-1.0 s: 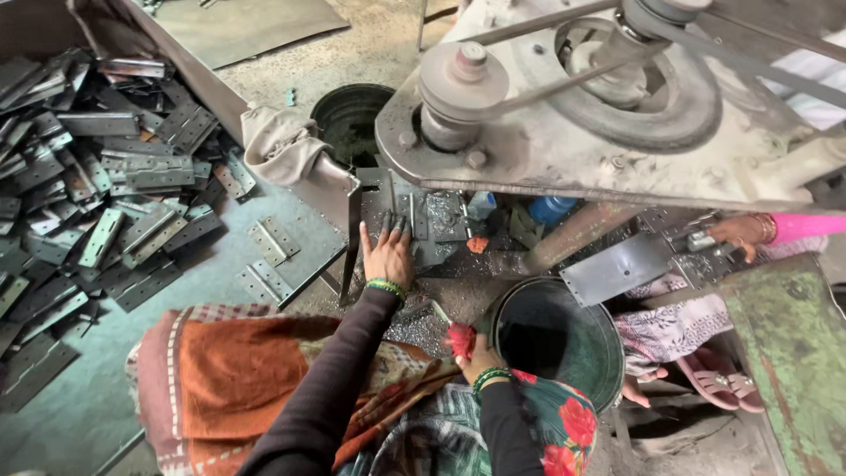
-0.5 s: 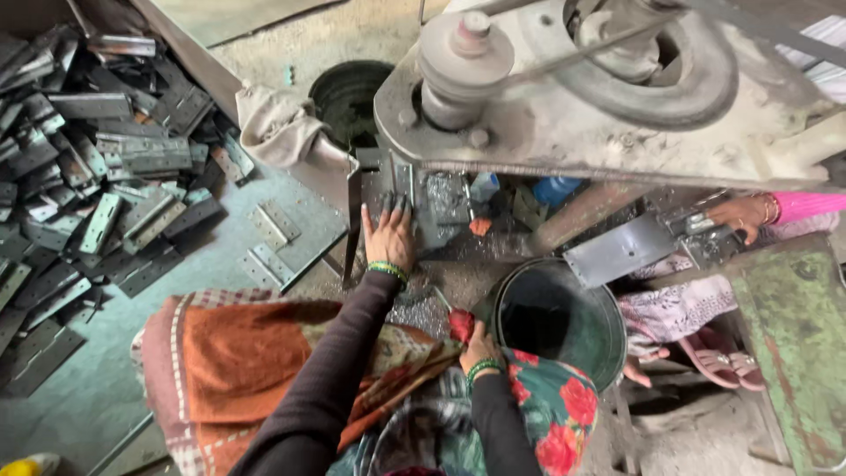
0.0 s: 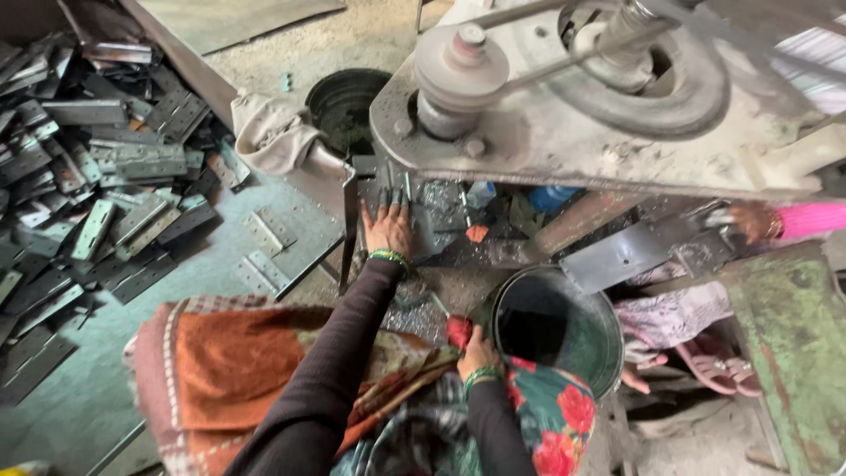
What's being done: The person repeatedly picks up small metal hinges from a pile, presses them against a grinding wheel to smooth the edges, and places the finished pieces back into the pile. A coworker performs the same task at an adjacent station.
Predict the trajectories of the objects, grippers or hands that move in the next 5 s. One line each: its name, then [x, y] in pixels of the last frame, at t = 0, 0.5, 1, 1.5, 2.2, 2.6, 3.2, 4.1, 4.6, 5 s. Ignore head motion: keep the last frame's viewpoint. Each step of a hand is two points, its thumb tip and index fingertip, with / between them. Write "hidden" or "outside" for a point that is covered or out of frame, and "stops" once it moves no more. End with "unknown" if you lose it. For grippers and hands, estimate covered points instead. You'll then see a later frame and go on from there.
metal hinge: [262, 274] [262, 274] [262, 274] [262, 274] [262, 274] [262, 274] [210, 261] [411, 236] [407, 222] [406, 219]
lever with red cloth-wrapped handle: [459, 331] [456, 331] [460, 317] [458, 327] [462, 314] [456, 323] [457, 323] [460, 324] [469, 311] [463, 329]
left hand: [404, 215]/[404, 193] [395, 236]/[400, 204] [398, 228]/[400, 205] [396, 229]/[403, 200] [408, 211]/[402, 179] [344, 252]/[348, 227] [261, 249]/[239, 231] [408, 250]/[395, 244] [419, 238]/[407, 214] [421, 241]/[408, 223]
right hand: [462, 356]/[475, 331] [462, 353]/[476, 327] [464, 340]/[482, 319] [459, 347]/[474, 322] [463, 331]/[480, 313] [457, 340]/[471, 324] [458, 340]/[473, 325] [460, 341]/[476, 325] [470, 331]/[490, 312] [464, 341]/[479, 323]

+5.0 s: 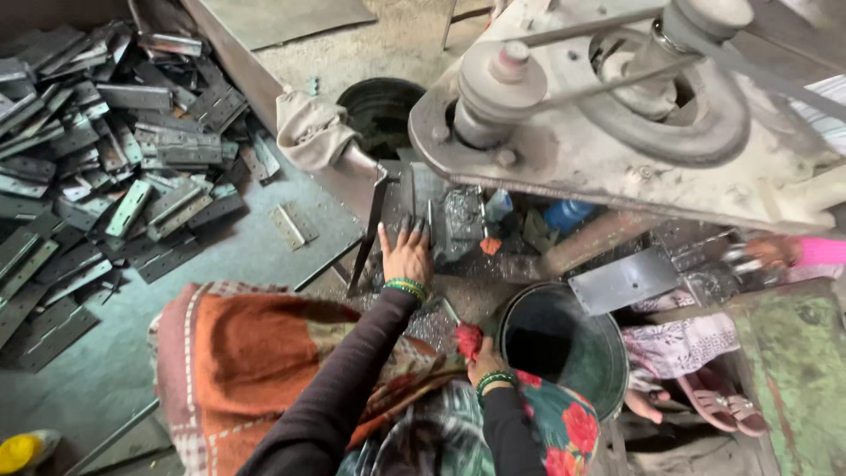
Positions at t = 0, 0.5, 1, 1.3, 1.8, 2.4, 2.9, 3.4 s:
metal hinge: [426, 225] [426, 213] [420, 203] [418, 199] [417, 195] [438, 248] [423, 227] [425, 224]
left hand: [435, 248]/[423, 230] [420, 236]/[423, 221] [418, 231]/[422, 204] [420, 228]/[423, 203] [432, 222]/[420, 189] [416, 254]/[430, 237] [444, 254]/[441, 234] [423, 251]/[423, 231]

